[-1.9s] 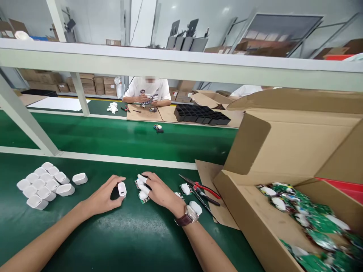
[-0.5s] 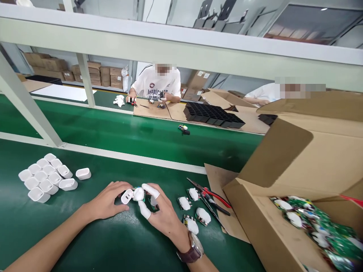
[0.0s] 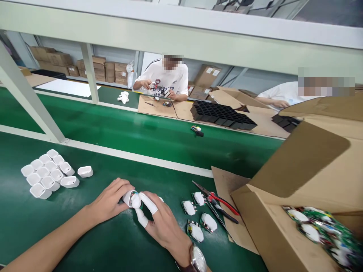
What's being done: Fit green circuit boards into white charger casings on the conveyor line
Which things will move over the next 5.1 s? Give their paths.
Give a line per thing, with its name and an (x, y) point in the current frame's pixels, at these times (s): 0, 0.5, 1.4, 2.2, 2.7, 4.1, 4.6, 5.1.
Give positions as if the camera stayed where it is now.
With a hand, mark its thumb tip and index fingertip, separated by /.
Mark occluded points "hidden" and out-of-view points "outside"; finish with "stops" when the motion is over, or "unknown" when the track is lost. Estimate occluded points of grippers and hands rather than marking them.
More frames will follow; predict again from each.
white charger casing: (129, 198) (129, 198) (133, 201) (131, 200) (132, 197) (147, 175) stops
white charger casing: (85, 172) (85, 172) (85, 172) (85, 172) (85, 172) hidden (129, 196) (130, 199)
green circuit board with white cap: (158, 204) (158, 204) (158, 204) (158, 204) (158, 204) (155, 198) (141, 201) (136, 200)
left hand: (132, 202)/(135, 192) (132, 201)/(135, 191) (133, 207)/(139, 194) (134, 208)/(138, 197) (131, 208)/(133, 201) unknown
right hand: (143, 208)/(138, 194) (143, 208)/(138, 191) (138, 212)/(134, 198) (136, 208)/(128, 201) (157, 204)/(158, 192) (150, 202)/(154, 200) (145, 208)/(142, 195) (143, 208)/(136, 196)

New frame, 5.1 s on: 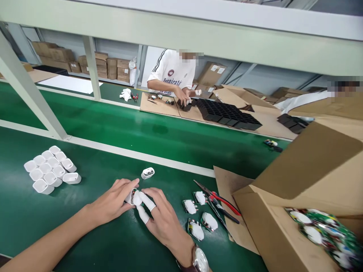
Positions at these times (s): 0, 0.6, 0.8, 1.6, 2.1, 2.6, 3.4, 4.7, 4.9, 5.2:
white charger casing: (131, 196) (133, 199) (133, 200) (136, 203) (139, 204) (156, 196) (160, 175) (150, 141) stops
white charger casing: (71, 178) (71, 178) (71, 178) (71, 178) (71, 178) (71, 178) (71, 178) (134, 191) (137, 192) (137, 190)
green circuit board with white cap: (189, 206) (189, 206) (189, 206) (189, 206) (189, 206) (189, 206) (189, 206) (152, 194) stops
left hand: (133, 202)/(140, 180) (131, 204)/(140, 181) (132, 205)/(139, 182) (130, 212)/(141, 183) (133, 212)/(139, 190) (132, 187)/(131, 190) (142, 170)/(147, 164) (136, 196)/(129, 194) (135, 203)/(131, 186) (133, 197)/(138, 182)
right hand: (144, 206)/(137, 193) (139, 210)/(136, 198) (135, 210)/(132, 200) (136, 210)/(129, 201) (146, 203)/(142, 193) (146, 202)/(142, 194) (147, 204)/(148, 204) (152, 202)/(152, 192) (160, 205)/(154, 188) (158, 201)/(153, 196)

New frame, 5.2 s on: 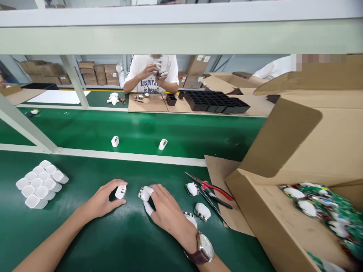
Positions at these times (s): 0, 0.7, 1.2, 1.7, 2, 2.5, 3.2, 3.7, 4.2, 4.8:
white charger casing: (121, 191) (123, 200) (127, 199) (137, 200) (109, 142) (197, 159) stops
white charger casing: (60, 177) (60, 177) (60, 177) (60, 177) (60, 177) (53, 177) (117, 195) (128, 197) (125, 201) (125, 205)
green circuit board with white cap: (144, 194) (132, 201) (130, 199) (134, 197) hidden hidden hidden hidden hidden hidden
green circuit board with white cap: (192, 189) (192, 189) (192, 189) (192, 189) (187, 184) (155, 189) (145, 203) (140, 201) (136, 202) (132, 202)
left hand: (124, 199)/(128, 183) (129, 204)/(133, 184) (130, 207)/(132, 190) (131, 195)/(130, 199) (114, 142)/(113, 144) (64, 176)/(60, 169) (117, 201)/(117, 203) (128, 203)/(130, 184) (128, 205)/(133, 186) (129, 208)/(133, 201)
right hand: (149, 199)/(143, 195) (140, 208)/(131, 196) (134, 211)/(129, 199) (149, 195)/(147, 186) (186, 192)/(182, 190) (157, 193)/(154, 190) (152, 211)/(141, 203) (148, 204)/(141, 193) (145, 209)/(136, 200) (137, 209)/(133, 196)

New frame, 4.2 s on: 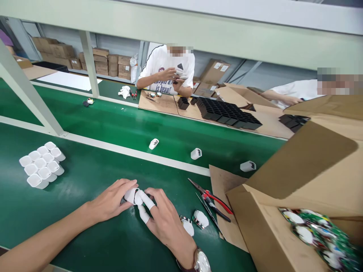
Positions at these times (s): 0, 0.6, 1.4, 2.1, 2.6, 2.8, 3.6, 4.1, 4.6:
white charger casing: (132, 196) (132, 200) (115, 134) (135, 147) stops
white charger casing: (55, 167) (55, 167) (55, 167) (80, 172) (130, 191) (130, 193) (137, 196) (120, 148) (102, 129)
green circuit board with white cap: (200, 219) (200, 219) (201, 215) (147, 191) (143, 192) (138, 195) (138, 196) hidden hidden
green circuit board with white cap: (187, 226) (187, 226) (187, 226) (187, 226) (187, 226) (187, 226) (187, 226) (187, 226) (156, 195)
left hand: (130, 200)/(138, 182) (130, 203)/(135, 197) (114, 133)/(112, 133) (81, 178)/(82, 177) (127, 198)/(131, 180) (127, 198)/(133, 182) (132, 202)/(135, 201) (117, 153)/(115, 155) (80, 132)/(76, 130)
right hand: (147, 206)/(140, 196) (138, 205)/(136, 192) (209, 224)/(202, 216) (149, 197)/(149, 191) (150, 198)/(145, 189) (148, 203)/(141, 200) (144, 202)/(139, 189) (196, 226)/(189, 212) (165, 207)/(155, 189)

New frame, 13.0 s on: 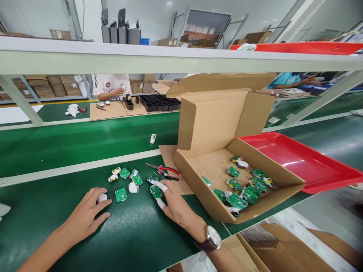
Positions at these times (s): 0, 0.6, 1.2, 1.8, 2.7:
white charger casing: (102, 198) hidden hidden (99, 207) hidden
square green circuit board: (156, 192) (152, 214) (147, 221) stops
green circuit board with white cap: (121, 195) (125, 216) (121, 217) stops
green circuit board with white cap: hidden (150, 192) (148, 185) stops
left hand: (105, 209)/(111, 201) (125, 206)/(128, 207) (136, 203)/(137, 191) (140, 195)/(150, 190) (122, 181)/(123, 176)
right hand: (160, 197)/(153, 183) (152, 223)/(151, 207) (152, 178)/(145, 172) (155, 183)/(145, 170) (134, 203)/(132, 197)

